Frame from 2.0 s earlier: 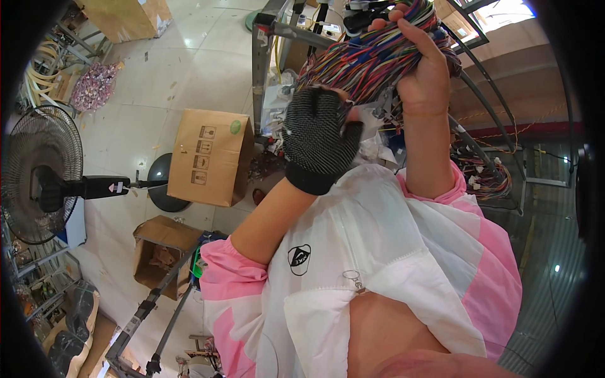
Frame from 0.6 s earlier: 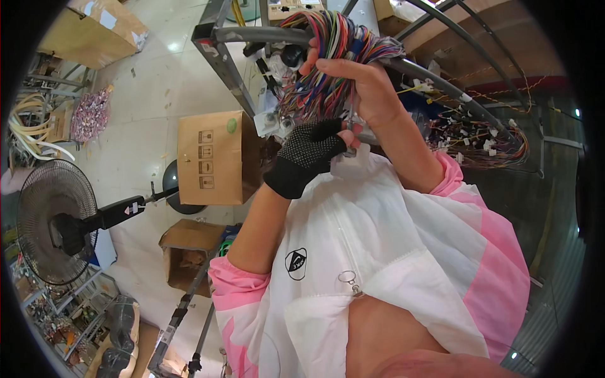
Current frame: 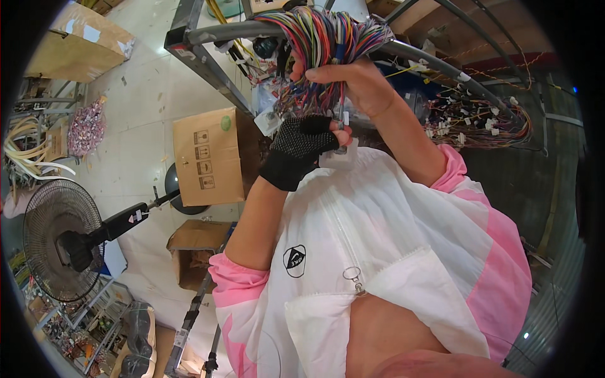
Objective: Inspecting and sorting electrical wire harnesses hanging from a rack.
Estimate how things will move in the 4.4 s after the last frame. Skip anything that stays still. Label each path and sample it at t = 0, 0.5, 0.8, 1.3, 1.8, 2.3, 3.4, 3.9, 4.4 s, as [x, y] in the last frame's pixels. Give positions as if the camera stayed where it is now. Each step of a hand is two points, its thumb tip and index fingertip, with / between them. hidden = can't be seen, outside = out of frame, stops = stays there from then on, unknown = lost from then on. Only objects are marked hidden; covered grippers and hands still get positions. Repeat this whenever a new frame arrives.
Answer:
wire lead with large white housing: [339, 155] [349, 153] [349, 155] [376, 148] [408, 182] [417, 176] [415, 173] [393, 131] [397, 152]
left hand: [341, 135]/[338, 128] [353, 141]/[356, 126] [346, 136]/[352, 125] [364, 133]/[364, 127] [387, 128]/[385, 128] [399, 125]/[393, 127] [377, 116]/[387, 119] [389, 108]/[385, 103] [388, 106]/[395, 116]
right hand: [318, 76]/[302, 57] [319, 78]/[302, 56] [343, 85]/[319, 58] [362, 159]/[368, 119] [404, 160]/[405, 151] [410, 144]/[400, 158] [407, 132]/[378, 128] [380, 121]/[392, 112] [402, 131]/[392, 143]

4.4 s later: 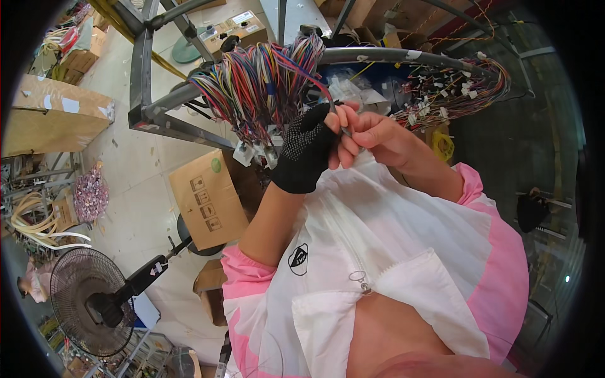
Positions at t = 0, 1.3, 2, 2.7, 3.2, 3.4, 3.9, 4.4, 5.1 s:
wire lead with large white housing: [361, 159] [335, 175] [320, 175] [304, 162] [285, 170] [294, 166] [308, 134] [317, 112] [301, 133]
wire lead with tan-rimmed white connector: hidden hidden hidden hidden hidden hidden hidden [278, 156] [270, 166]
left hand: [338, 118]/[350, 124] [332, 130]/[331, 113] [308, 139]/[317, 133] [339, 171]/[302, 138] [328, 171]/[287, 145] [337, 170]/[299, 140] [323, 161]/[308, 141] [261, 152]/[237, 142] [271, 175]/[259, 162]
right hand: [360, 138]/[354, 152] [345, 145]/[327, 145] [335, 151]/[323, 149] [332, 152]/[319, 136] [312, 161]/[304, 148] [323, 155]/[314, 144] [341, 120]/[337, 114] [340, 100]/[341, 93] [301, 163]/[293, 157]

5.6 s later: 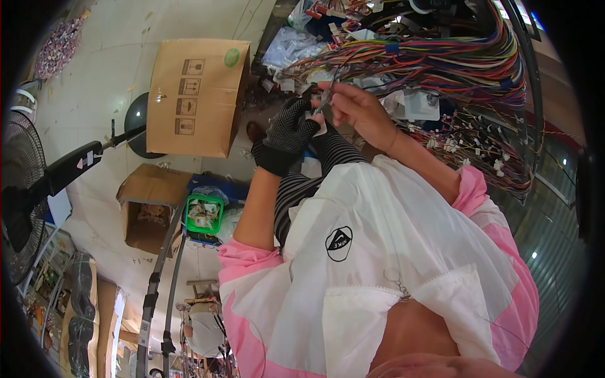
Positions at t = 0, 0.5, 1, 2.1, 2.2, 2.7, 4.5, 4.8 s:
wire lead with tan-rimmed white connector: [317, 109] [322, 108] [325, 107] [332, 133] [332, 133] [327, 136] [324, 97] [338, 95]
left hand: [319, 119]/[316, 105] [327, 119]/[322, 111] [334, 127]/[331, 111] [335, 116]/[331, 114] [336, 117]/[333, 116] [329, 120]/[333, 115] [325, 109]/[320, 96] [319, 100]/[318, 91]
right hand: [339, 96]/[323, 90] [337, 99]/[330, 100] [334, 98]/[330, 99] [349, 88]/[326, 93] [347, 89]/[324, 93] [335, 100]/[329, 106] [333, 94]/[326, 96] [345, 120]/[338, 116]

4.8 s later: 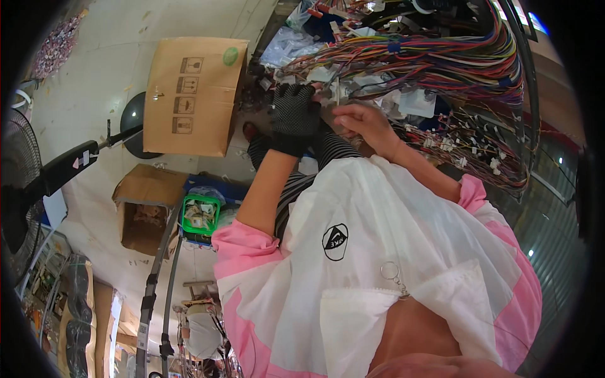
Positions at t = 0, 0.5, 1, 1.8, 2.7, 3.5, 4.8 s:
wire lead with large white housing: hidden hidden [285, 45] [316, 98] [285, 85] [355, 119] [367, 117]
left hand: [318, 98]/[317, 88] [331, 67]/[319, 55] [313, 61]/[308, 53] [340, 94]/[333, 87] [321, 79]/[307, 71] [395, 108]/[387, 94] [392, 109]/[388, 100]
right hand: [344, 118]/[336, 114] [349, 120]/[342, 114] [366, 116]/[359, 113] [365, 118]/[365, 104] [369, 78]/[376, 74] [397, 125]/[385, 122] [394, 121]/[389, 124]

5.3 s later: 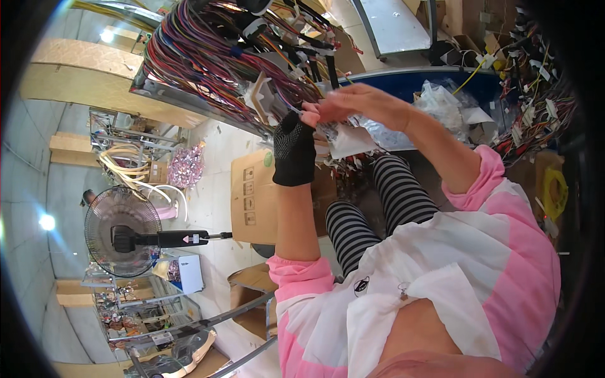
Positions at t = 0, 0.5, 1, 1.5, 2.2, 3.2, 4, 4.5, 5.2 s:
wire lead with large white housing: [351, 141] [332, 166] [308, 171] [286, 148] [294, 154] stops
wire lead with small white connector: hidden hidden hidden hidden hidden hidden [330, 184] [335, 197] [342, 170]
left hand: [309, 115]/[314, 118] [289, 133]/[302, 130] [292, 140]/[294, 141] [274, 133]/[267, 130] [371, 163]/[377, 163] [331, 148]/[330, 141] [325, 170]/[326, 170] [325, 183]/[331, 177] [328, 167]/[341, 154]
right hand: [333, 100]/[325, 113] [311, 133]/[313, 146] [308, 148]/[297, 166] [371, 125]/[365, 121] [386, 181]/[381, 180] [336, 146]/[334, 137] [328, 121]/[329, 114] [341, 125]/[340, 124] [335, 145]/[333, 150]

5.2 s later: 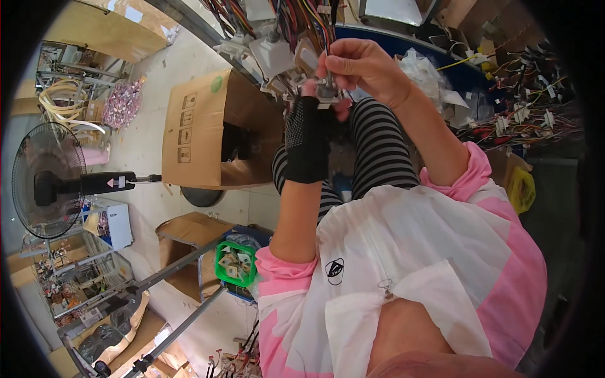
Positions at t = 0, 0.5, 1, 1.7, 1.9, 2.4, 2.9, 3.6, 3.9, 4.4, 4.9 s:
wire lead with small white connector: [326, 92] [320, 94] [374, 52] hidden hidden hidden hidden hidden hidden hidden hidden
red wire lead with small white connector: hidden hidden hidden hidden hidden [301, 70] [363, 127] [380, 123] [375, 124] [354, 108] [354, 127]
left hand: [308, 85]/[322, 78] [338, 106]/[335, 100] [390, 144]/[393, 135] [352, 80]/[354, 71] [331, 84]/[331, 71] [306, 95]/[311, 85] [349, 101]/[349, 102] [346, 100]/[354, 105] [345, 94]/[354, 100] [342, 95]/[340, 92] [334, 98]/[333, 94]
right hand: [331, 56]/[324, 64] [324, 67]/[326, 72] [370, 29]/[363, 19] [340, 44]/[330, 36] [342, 48]/[335, 43] [312, 74]/[318, 70] [359, 109]/[353, 109] [373, 110]/[368, 116] [380, 107]/[364, 113] [364, 122]/[362, 106] [356, 100]/[341, 112]

